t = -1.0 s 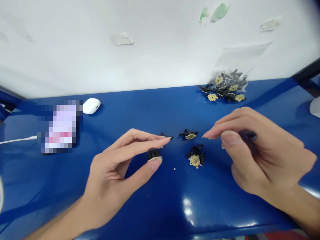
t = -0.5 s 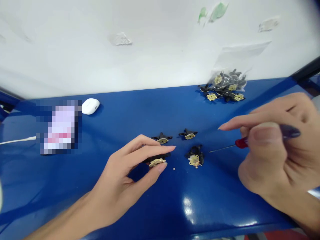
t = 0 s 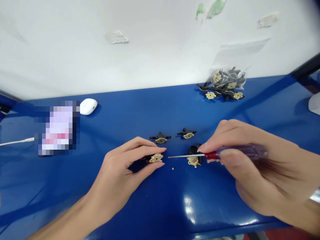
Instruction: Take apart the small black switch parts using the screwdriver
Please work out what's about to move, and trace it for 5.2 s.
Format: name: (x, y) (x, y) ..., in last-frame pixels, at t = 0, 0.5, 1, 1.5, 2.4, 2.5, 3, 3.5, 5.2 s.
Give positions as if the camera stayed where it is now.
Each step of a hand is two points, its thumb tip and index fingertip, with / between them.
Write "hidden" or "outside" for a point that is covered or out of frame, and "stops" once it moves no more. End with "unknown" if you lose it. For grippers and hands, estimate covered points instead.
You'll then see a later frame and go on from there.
purple-handled screwdriver: (218, 155) (202, 157) (202, 157) (203, 158) (204, 159) (205, 159) (206, 160) (206, 159) hidden
black switch housing: (153, 157) (153, 161) (154, 162) (156, 165) (155, 165) (156, 165) (155, 165) (155, 165) (156, 157)
brass switch cover plate: (157, 158) (160, 160) (160, 162) (161, 164) (161, 164) (161, 164) (161, 163) (161, 163) (156, 155)
left hand: (162, 162)/(167, 152) (166, 167)/(167, 158) (166, 168)/(169, 156) (164, 170)/(170, 159) (165, 170)/(170, 161) (165, 170)/(169, 161) (164, 169)/(168, 160) (164, 169)/(167, 160) (165, 162)/(164, 152)
right hand: (208, 152)/(205, 154) (195, 155)/(195, 162) (193, 153)/(194, 159) unknown

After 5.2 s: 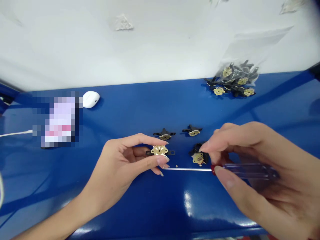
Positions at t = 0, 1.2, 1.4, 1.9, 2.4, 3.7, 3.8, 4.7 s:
purple-handled screwdriver: hidden (211, 208) (206, 198) (197, 203) (192, 160) (189, 166) (189, 165) (204, 181)
black switch housing: (159, 153) (164, 157) (168, 163) (167, 164) (156, 151) (158, 152) (158, 152) (166, 168)
brass switch cover plate: (159, 151) (164, 155) (169, 161) (170, 163) (157, 149) (159, 150) (159, 151) (167, 166)
left hand: (169, 158)/(169, 148) (173, 165)/(174, 153) (177, 171)/(180, 158) (177, 170)/(179, 160) (166, 156)/(164, 146) (168, 157)/(167, 147) (168, 157)/(168, 147) (178, 179)/(177, 164)

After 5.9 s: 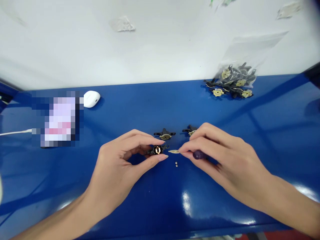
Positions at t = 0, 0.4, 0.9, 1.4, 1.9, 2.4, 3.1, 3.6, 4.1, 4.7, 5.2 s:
purple-handled screwdriver: (199, 155) (193, 165) (190, 165) (189, 162) (187, 160) (186, 159) (228, 142) hidden hidden (193, 155) (191, 167)
black switch housing: (157, 151) (156, 150) (157, 150) (158, 152) (158, 153) (159, 153) (158, 152) (161, 149) (160, 150) (163, 157) (160, 161)
brass switch cover plate: (174, 151) (172, 156) stops
small copper contact ring: (158, 151) (157, 150) (157, 151) (159, 152) (159, 153) (160, 153) (159, 152) (161, 149) (161, 150) (164, 157) (165, 160)
left hand: (166, 155)/(166, 145) (164, 155)/(164, 146) (164, 155)/(165, 146) (166, 157)/(167, 148) (166, 157)/(167, 149) (166, 157)/(168, 150) (166, 156)/(167, 148) (166, 151)/(169, 146) (168, 153)/(167, 146) (169, 164)/(174, 153) (172, 166)/(171, 152)
right hand: (192, 153)/(183, 156) (196, 156)/(183, 163) (192, 155)/(177, 159) (191, 156)/(180, 159) (189, 155)/(181, 160) (182, 155)/(179, 157) (206, 150)/(208, 172) unknown

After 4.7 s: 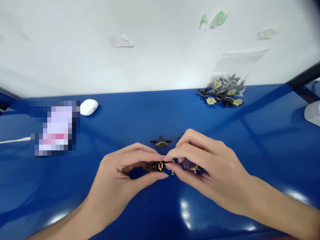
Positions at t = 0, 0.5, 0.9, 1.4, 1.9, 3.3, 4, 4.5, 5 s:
purple-handled screwdriver: (187, 164) (186, 176) (191, 165) (185, 160) (186, 162) (202, 181) (195, 162) (192, 162) (189, 161)
black switch housing: (159, 166) (157, 170) (158, 170) (155, 162) (155, 163) (162, 168) (164, 171) (162, 171) (162, 173)
small copper contact ring: (161, 166) (161, 169) (165, 168) (172, 165) (172, 165) hidden hidden hidden hidden
left hand: (165, 173)/(170, 163) (168, 175)/(167, 162) (167, 174)/(167, 166) (163, 166)/(162, 157) (164, 168)/(163, 159) (164, 167)/(177, 163) (167, 167)/(178, 163) (165, 158)/(176, 163) (164, 163)/(174, 164)
right hand: (174, 161)/(167, 163) (171, 168)/(165, 169) (172, 166)/(170, 172) (176, 161)/(177, 170) (177, 162)/(178, 169) (171, 175)/(168, 170) (165, 184)/(161, 161) (159, 179)/(159, 163) (160, 174)/(160, 166)

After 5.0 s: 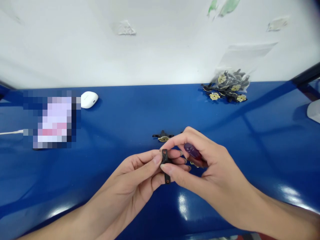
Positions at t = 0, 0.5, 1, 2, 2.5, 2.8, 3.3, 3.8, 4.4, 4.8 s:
purple-handled screwdriver: (195, 154) (205, 146) (215, 140) (200, 149) (198, 151) (196, 162) (190, 199) (188, 215) (209, 182) (197, 190)
black switch housing: (166, 165) (172, 167) (174, 152) (173, 172) (169, 160) (164, 155) (164, 174) (157, 188) (166, 176) (167, 172)
small black switch plunger: hidden (159, 166) (152, 165) (138, 164) (138, 163) hidden hidden hidden hidden hidden
left hand: (168, 156)/(179, 157) (166, 152)/(179, 158) (166, 150)/(178, 159) (173, 167)/(172, 168) (170, 166)/(166, 168) (167, 151)/(164, 163) (160, 147)/(157, 155) (159, 145)/(153, 156) stops
right hand: (164, 167)/(164, 159) (172, 153)/(179, 162) (188, 149)/(191, 154) (179, 154)/(171, 153) (172, 165)/(173, 153) (174, 160)/(178, 160) (184, 182)/(190, 202) (176, 194)/(170, 196) (185, 192)/(171, 192) (182, 186)/(168, 179)

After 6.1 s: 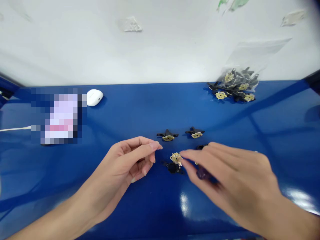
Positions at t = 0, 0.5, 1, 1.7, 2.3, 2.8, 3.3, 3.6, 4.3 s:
purple-handled screwdriver: (204, 173) (220, 155) (210, 191) (207, 175) (200, 156) (211, 158) (219, 148) (201, 151) (189, 155)
small black switch plunger: hidden (138, 158) (151, 164) (169, 162) (175, 169) (173, 166) (179, 150) (171, 151) (165, 151)
left hand: (163, 144)/(158, 155) (159, 141)/(162, 152) (145, 129)/(180, 143) (164, 151)/(188, 157) (178, 159)/(193, 168) (173, 153)/(185, 171) (160, 140)/(167, 154) (161, 140)/(161, 154) (161, 149)/(160, 155)
right hand: (189, 159)/(184, 161) (200, 148)/(190, 148) (180, 173)/(171, 171) (183, 160)/(174, 163) (180, 161)/(180, 166) (183, 161)/(179, 163) (183, 152)/(184, 151) (181, 152)/(172, 152) (182, 150)/(169, 151)

